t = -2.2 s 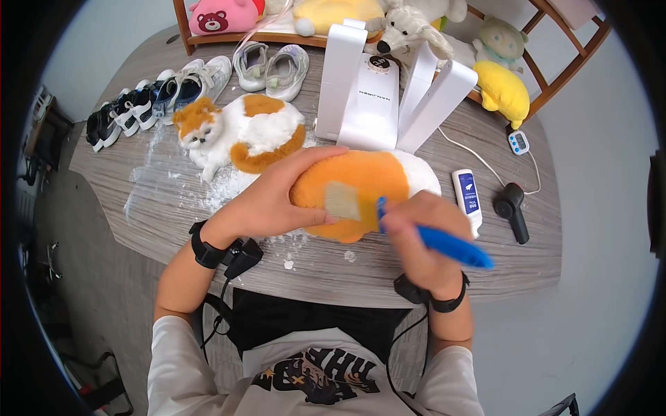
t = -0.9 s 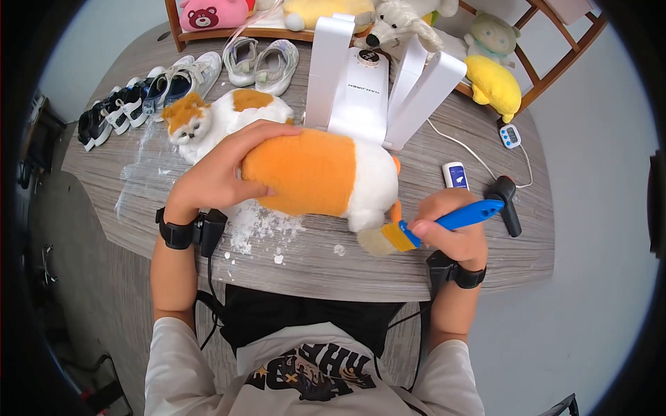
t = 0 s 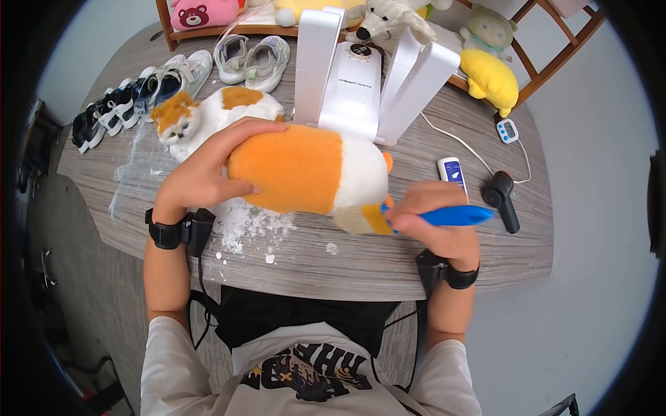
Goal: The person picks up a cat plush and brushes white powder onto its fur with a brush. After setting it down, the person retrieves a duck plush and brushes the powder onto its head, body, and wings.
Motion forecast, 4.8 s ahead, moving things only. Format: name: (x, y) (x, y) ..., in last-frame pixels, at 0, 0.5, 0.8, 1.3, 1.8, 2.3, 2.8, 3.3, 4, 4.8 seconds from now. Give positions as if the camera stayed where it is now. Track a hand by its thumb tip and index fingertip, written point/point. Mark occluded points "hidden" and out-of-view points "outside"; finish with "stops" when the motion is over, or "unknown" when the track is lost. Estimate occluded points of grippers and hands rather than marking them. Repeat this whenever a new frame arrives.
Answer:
orange and white duck plush: (309, 171) (282, 181) (278, 189) (284, 187) (279, 184) (280, 186) (271, 176) (270, 177) (272, 181) (272, 184)
blue-handled paintbrush: (410, 216) (396, 209) (425, 184) (400, 180) (428, 170) (402, 175) (419, 177) (399, 186) (423, 170) (395, 172)
left hand: (246, 191)/(281, 131) (266, 206)/(309, 160) (302, 215)/(328, 170) (314, 207)/(336, 178) (315, 226)/(333, 173) (322, 218)/(335, 168) (323, 182)/(315, 134) (323, 184)/(317, 136) (309, 210)/(322, 160) (309, 217)/(323, 169)
right hand: (405, 233)/(410, 229) (383, 210)/(381, 208) (411, 172)/(403, 183) (393, 165)/(393, 176) (406, 159)/(408, 170) (392, 160)/(392, 172) (390, 167)/(399, 178) (386, 167)/(392, 188) (397, 160)/(398, 165) (389, 160)/(388, 165)

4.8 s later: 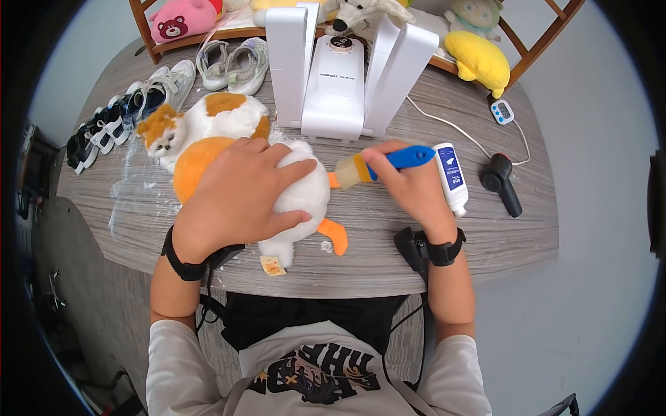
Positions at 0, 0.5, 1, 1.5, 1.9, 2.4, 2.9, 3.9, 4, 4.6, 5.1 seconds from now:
orange and white duck plush: (257, 187) (255, 188) (254, 188) (254, 188) (256, 187) (252, 187) (252, 194) (256, 187) (254, 187) (267, 197) (292, 195)
blue-handled paintbrush: (383, 163) (407, 154) (379, 193) (380, 203) (372, 200) (395, 194) (367, 205) (388, 162) (369, 185) (390, 179) (409, 172)
right hand: (376, 152)/(376, 156) (388, 143)/(386, 147) (364, 182)/(370, 193) (359, 205)/(368, 211) (356, 193)/(367, 200) (360, 200)/(376, 205) (345, 214)/(365, 213) (372, 173)/(368, 154) (358, 193)/(354, 176) (374, 189)/(364, 180) (387, 178)/(381, 169)

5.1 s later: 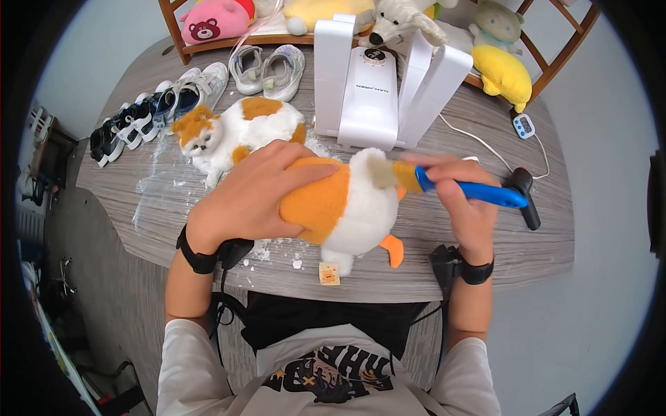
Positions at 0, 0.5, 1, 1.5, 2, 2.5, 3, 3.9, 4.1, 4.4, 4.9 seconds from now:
orange and white duck plush: (331, 201) (342, 194) (340, 191) (328, 188) (323, 178) (324, 174) (324, 172) (322, 170) (322, 169) (325, 180) (336, 184)
blue-handled paintbrush: (445, 184) (457, 180) (438, 173) (442, 177) (449, 178) (449, 184) (467, 171) (474, 174) (445, 194) (458, 196) (452, 191)
left hand: (293, 227)/(330, 169) (306, 220)/(330, 157) (307, 215)/(319, 152) (291, 217)/(303, 148) (286, 210)/(292, 145) (290, 201)/(292, 144) (289, 198)/(291, 143) (286, 192)/(292, 137) (286, 197)/(288, 134) (289, 233)/(293, 134) (303, 217)/(306, 145)
right hand: (425, 189)/(420, 181) (450, 170)/(455, 151) (440, 155)/(435, 163) (454, 152)/(446, 161) (449, 162)/(445, 166) (437, 188)/(433, 177) (454, 169)/(455, 165) (464, 173)/(461, 172) (441, 194)/(441, 193) (445, 192)/(447, 194) (446, 190)/(441, 190)

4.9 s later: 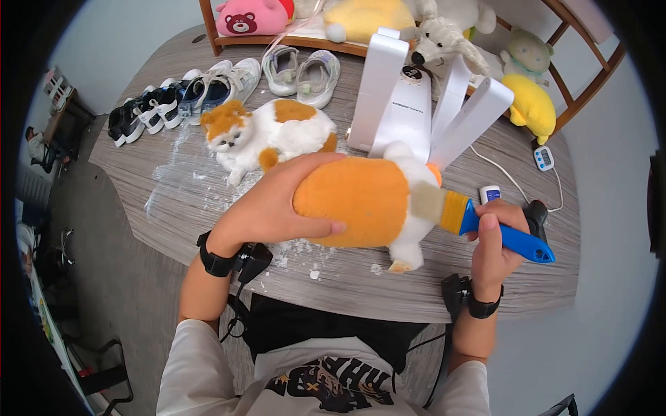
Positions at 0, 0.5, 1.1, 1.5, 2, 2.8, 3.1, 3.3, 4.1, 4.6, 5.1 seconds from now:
blue-handled paintbrush: (481, 222) (457, 244) (508, 217) (510, 213) (475, 225) (477, 214) (468, 210) (470, 213) (464, 216) (493, 213) (487, 206)
left hand: (331, 231)/(343, 158) (338, 214)/(338, 166) (330, 184)/(330, 162) unknown
right hand: (475, 221)/(471, 220) (472, 240)/(464, 237) (508, 199)/(507, 203) (509, 194)/(506, 202) (493, 213)/(488, 220) (469, 216)/(465, 208) (456, 206)/(453, 202) (465, 224)/(460, 209) (467, 209)/(460, 208) (489, 199)/(482, 206) (479, 206)/(476, 197)

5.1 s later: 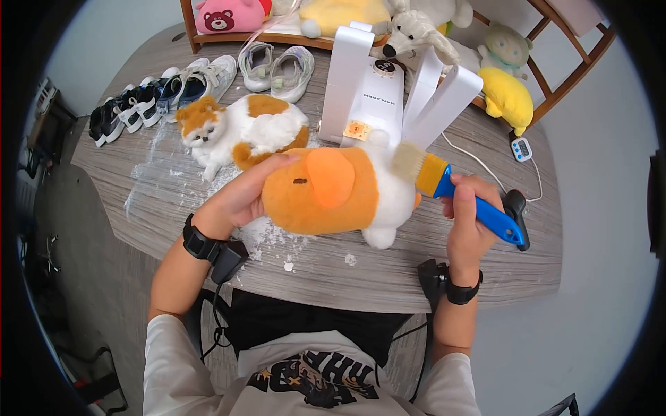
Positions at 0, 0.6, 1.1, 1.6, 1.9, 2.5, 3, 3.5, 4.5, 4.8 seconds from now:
orange and white duck plush: (341, 189) (340, 182) (354, 188) (356, 186) (353, 184) (347, 185) (347, 185) (335, 183) (315, 172) (313, 169)
blue-handled paintbrush: (458, 191) (407, 196) (370, 228) (368, 253) (366, 267) (429, 224) (449, 217) (445, 237) (448, 205) (444, 202)
left hand: (291, 153)/(309, 161) (303, 220)/(308, 134) (320, 222)/(324, 149) (322, 216)/(324, 145) (314, 213)/(319, 142) (312, 200)/(309, 150) (310, 198)/(309, 150) (294, 197)/(298, 142) (266, 194)/(272, 111) (265, 194)/(267, 108)
right hand: (449, 191)/(446, 183) (405, 200)/(398, 183) (357, 257)/(361, 223) (354, 284)/(345, 256) (352, 283)/(348, 254) (427, 218)/(423, 220) (460, 195)/(457, 208) (427, 222)/(435, 232) (428, 188)/(430, 205) (423, 185)/(428, 201)

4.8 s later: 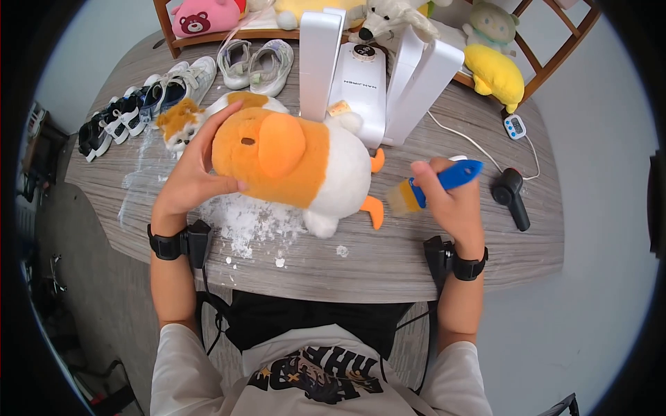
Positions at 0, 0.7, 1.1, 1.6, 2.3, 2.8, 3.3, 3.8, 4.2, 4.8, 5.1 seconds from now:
orange and white duck plush: (293, 161) (291, 171) (293, 182) (298, 204) (335, 229) (340, 217) (332, 213) (323, 208) stops
blue-handled paintbrush: (433, 185) (431, 167) (431, 174) (396, 232) (459, 153) (462, 154) (435, 152) (426, 157) (430, 164) (435, 166) (444, 165)
left hand: (246, 191)/(242, 104) (231, 199)/(240, 126) (239, 195)/(250, 123) (298, 183)/(278, 130) (353, 240)/(352, 154) (342, 220)/(337, 145) (321, 197)/(317, 140) (289, 195)/(321, 145) (323, 270)/(329, 218) (300, 252)/(303, 228) (291, 231)/(295, 220)
right hand: (409, 168)/(417, 185) (421, 145)/(418, 160) (428, 151)/(416, 167) (380, 238)/(378, 233) (464, 132)/(455, 147) (470, 133)/(460, 146) (439, 134)/(432, 144) (431, 138)/(424, 151) (430, 143)/(425, 159) (435, 145)/(420, 160) (444, 144)/(425, 153)

